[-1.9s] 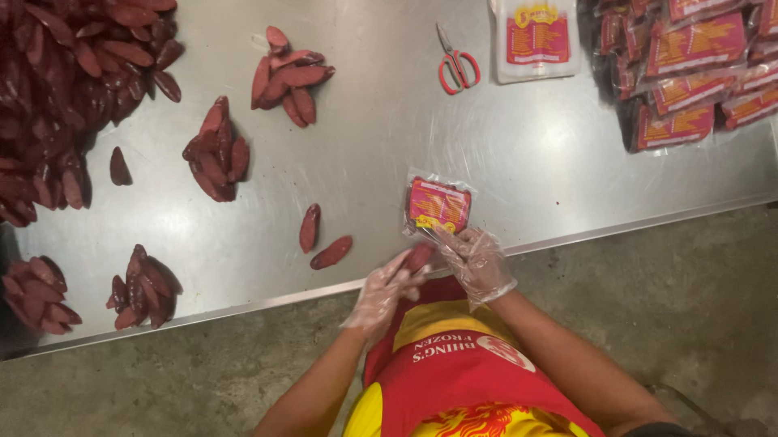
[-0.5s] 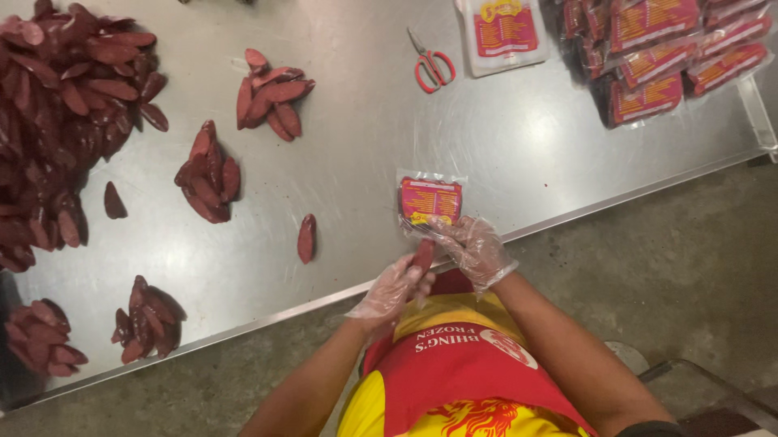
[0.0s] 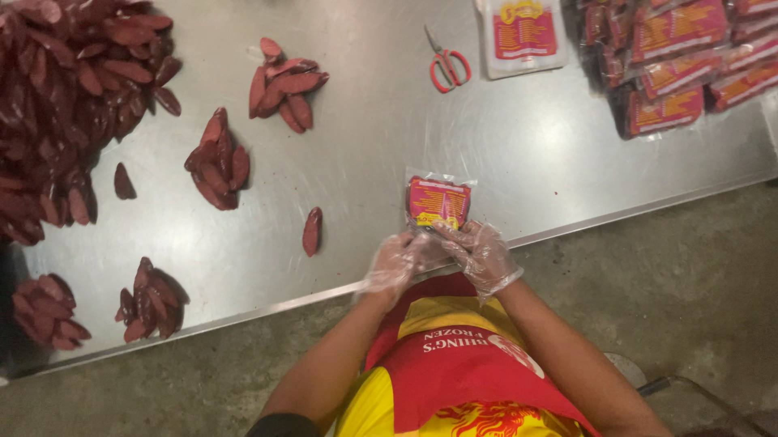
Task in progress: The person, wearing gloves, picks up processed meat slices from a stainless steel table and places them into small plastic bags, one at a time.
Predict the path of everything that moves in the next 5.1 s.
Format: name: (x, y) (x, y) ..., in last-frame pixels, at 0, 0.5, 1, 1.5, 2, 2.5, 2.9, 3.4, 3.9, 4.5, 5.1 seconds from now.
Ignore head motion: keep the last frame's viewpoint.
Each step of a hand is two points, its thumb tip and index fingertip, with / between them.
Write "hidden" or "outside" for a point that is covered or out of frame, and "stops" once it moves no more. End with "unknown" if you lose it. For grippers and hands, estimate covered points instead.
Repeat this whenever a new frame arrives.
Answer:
printed plastic bag: (439, 205) (441, 200) (443, 202) (443, 208) (454, 219) (466, 222) (461, 198) (408, 229) (412, 234) (444, 240) (755, 202)
red meat slice: (312, 231) (349, 232) hidden hidden hidden hidden hidden hidden hidden hidden hidden
left hand: (419, 240)/(419, 244) (345, 249)/(342, 240) (430, 225)/(437, 230) (413, 229)/(418, 201) (423, 217)/(434, 197) (461, 218)/(449, 227) (426, 209)/(421, 191) (390, 178)/(411, 180) (410, 241)/(412, 237) (429, 248)/(436, 222) (703, 207)/(662, 159)
right hand: (445, 245)/(435, 226) (438, 232)/(432, 213) (436, 244)/(427, 225) (461, 243)/(450, 204) (474, 223)/(463, 192) (505, 191)/(506, 165) (475, 166)/(444, 159) (453, 198)/(417, 196) (430, 233)/(420, 235) (451, 201)/(444, 190) (728, 205)/(699, 195)

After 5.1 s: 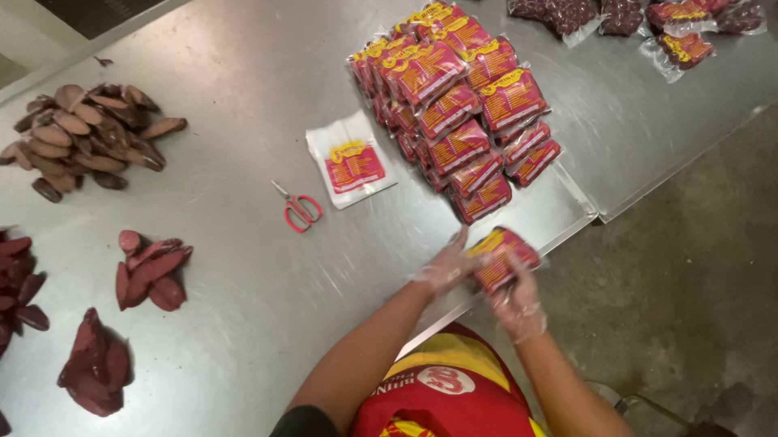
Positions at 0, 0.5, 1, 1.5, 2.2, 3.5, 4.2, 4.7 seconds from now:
printed plastic bag: (502, 259) (535, 186) (511, 185) stops
printed plastic bag: (353, 163) (353, 163) (353, 163) (353, 163) (324, 169) (295, 302) (277, 291) (323, 237)
small bunch of red meat slices: (151, 272) (151, 272) (151, 272) (145, 263) (203, 368) (177, 399) stops
left hand: (491, 261)/(460, 224) (373, 279)/(376, 281) (145, 333)/(118, 343) (131, 244)/(129, 240) (215, 364)/(184, 337) (259, 322)/(243, 314) (236, 332)/(229, 319) (213, 373)/(221, 358)
right hand: (509, 252)/(497, 244) (553, 177)/(579, 164) unknown

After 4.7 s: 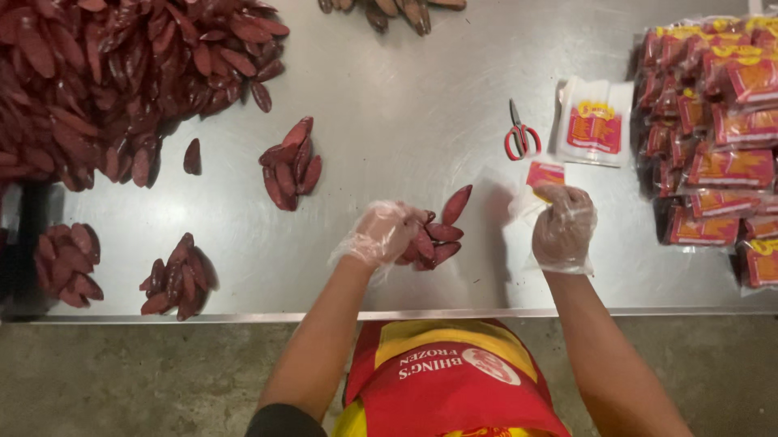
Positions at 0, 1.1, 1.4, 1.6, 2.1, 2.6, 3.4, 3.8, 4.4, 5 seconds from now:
printed plastic bag: (545, 188) (498, 244) (494, 240) (496, 239) (500, 237) (500, 240) (495, 236) (500, 238) (499, 243) (505, 251)
red meat slice: hidden (371, 237) (371, 237) (371, 237) (376, 235) (387, 253) (477, 269) hidden hidden hidden
red meat slice: (442, 254) (442, 254) (442, 254) (442, 254) (442, 254) (442, 254) (442, 254) (442, 254) (473, 287) hidden
left hand: (421, 231)/(428, 224) (487, 300)/(475, 285) (483, 270)/(468, 266) (473, 251)/(467, 247) (389, 263)/(407, 246) (388, 257)/(389, 247) (476, 276)/(469, 271) (473, 271)/(470, 257) (463, 295)/(468, 283) (494, 278)/(497, 275)
right hand: (544, 209)/(532, 193) (495, 264)/(487, 242) (497, 275)/(486, 245) (501, 264)/(487, 243) (498, 264)/(493, 234) (498, 265)/(496, 234) (495, 263)/(494, 240) (501, 269)/(499, 245) (510, 273)/(514, 244) (509, 299)/(505, 275)

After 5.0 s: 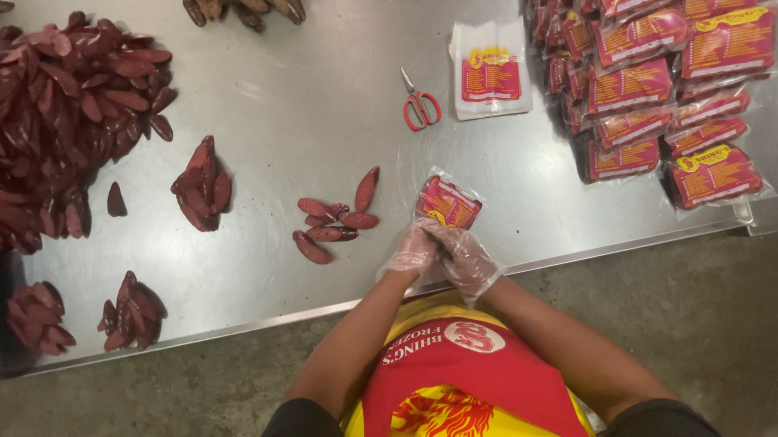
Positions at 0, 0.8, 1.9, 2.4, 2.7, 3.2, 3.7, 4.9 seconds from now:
printed plastic bag: (447, 206) (436, 207) (435, 207) (433, 204) (432, 204) (431, 201) (423, 208) (429, 200)
red meat slice: (366, 189) (381, 207) (406, 226) (407, 254) (417, 251) (422, 252) (424, 243) hidden
left hand: (439, 235)/(443, 231) (372, 213)/(371, 217) (401, 236)/(397, 229) (395, 264)/(395, 255) (406, 261)/(407, 252) (414, 267)/(409, 255) (415, 255)/(409, 249) (340, 220)/(347, 206)
right hand: (439, 251)/(423, 229) (448, 225)/(443, 211) (449, 213)/(443, 211) (449, 212)/(441, 207) (450, 213)/(439, 208) (446, 213)/(438, 207) (428, 189)/(418, 183) (413, 228)/(415, 199)

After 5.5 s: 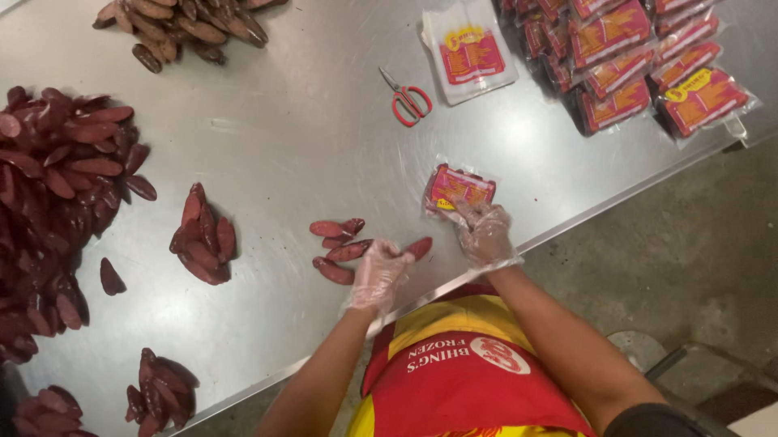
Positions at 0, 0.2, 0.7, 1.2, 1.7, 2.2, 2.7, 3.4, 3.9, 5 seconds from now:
printed plastic bag: (458, 193) (455, 182) (454, 175) (452, 178) (454, 184) (453, 186) (459, 186) (472, 185) (480, 183) (464, 187)
red meat slice: (416, 250) (437, 235) hidden hidden hidden hidden hidden hidden hidden hidden
red meat slice: (326, 228) (326, 228) (326, 228) (313, 224) (433, 231) hidden hidden hidden hidden hidden
dark-edged red meat slice: (349, 251) (349, 251) (349, 251) (349, 251) (349, 251) (349, 251) (364, 236) (457, 236) hidden hidden
left hand: (410, 258)/(399, 257) (436, 243)/(421, 243) (428, 218)/(425, 212) (321, 222)/(324, 213) (434, 241)/(437, 232) (434, 210)/(435, 210) (363, 254)/(370, 227) (462, 231)/(469, 211) (479, 215)/(477, 206) (391, 239)/(394, 220)
right hand: (457, 221)/(453, 201) (454, 214)/(449, 195) (447, 209)/(443, 190) (456, 211)/(448, 187) (452, 214)/(442, 195) (448, 220)/(437, 201) (467, 220)/(467, 194) (475, 227)/(476, 207) (482, 222)/(472, 204) (464, 229)/(465, 209)

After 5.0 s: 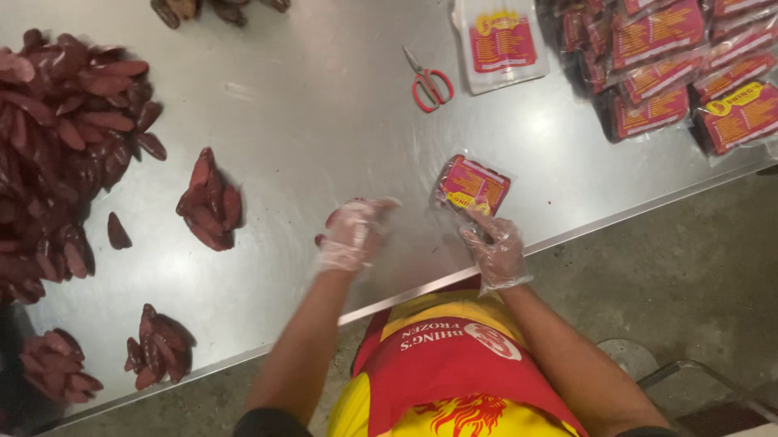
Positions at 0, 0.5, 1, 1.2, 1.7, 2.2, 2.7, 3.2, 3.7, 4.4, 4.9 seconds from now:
printed plastic bag: (473, 187) (485, 188) (483, 188) (478, 193) (485, 187) (482, 183) (480, 191) (491, 186) (490, 189) (552, 178) (555, 226)
red meat slice: (345, 212) (409, 230) hidden hidden hidden hidden hidden hidden hidden hidden hidden
red meat slice: (322, 242) (322, 242) (322, 242) (322, 242) (358, 246) (391, 250) hidden hidden hidden hidden hidden
left hand: (391, 230)/(397, 211) (407, 233)/(410, 228) (459, 221)/(459, 203) (459, 212)/(455, 203) (377, 244)/(392, 227) (388, 261)/(388, 256) (472, 210)/(469, 220) (454, 195)/(465, 166) (461, 193)/(478, 175) (547, 178)/(533, 177) (528, 213)/(534, 196)
right hand: (466, 230)/(471, 210) (478, 220)/(478, 202) (471, 228)/(473, 207) (470, 230)/(472, 214) (471, 220)/(482, 186) (475, 216)/(478, 196) (474, 226)/(481, 211) (502, 214)/(509, 196) (508, 202)/(507, 188) (571, 167)/(537, 160) (550, 216)/(501, 216)

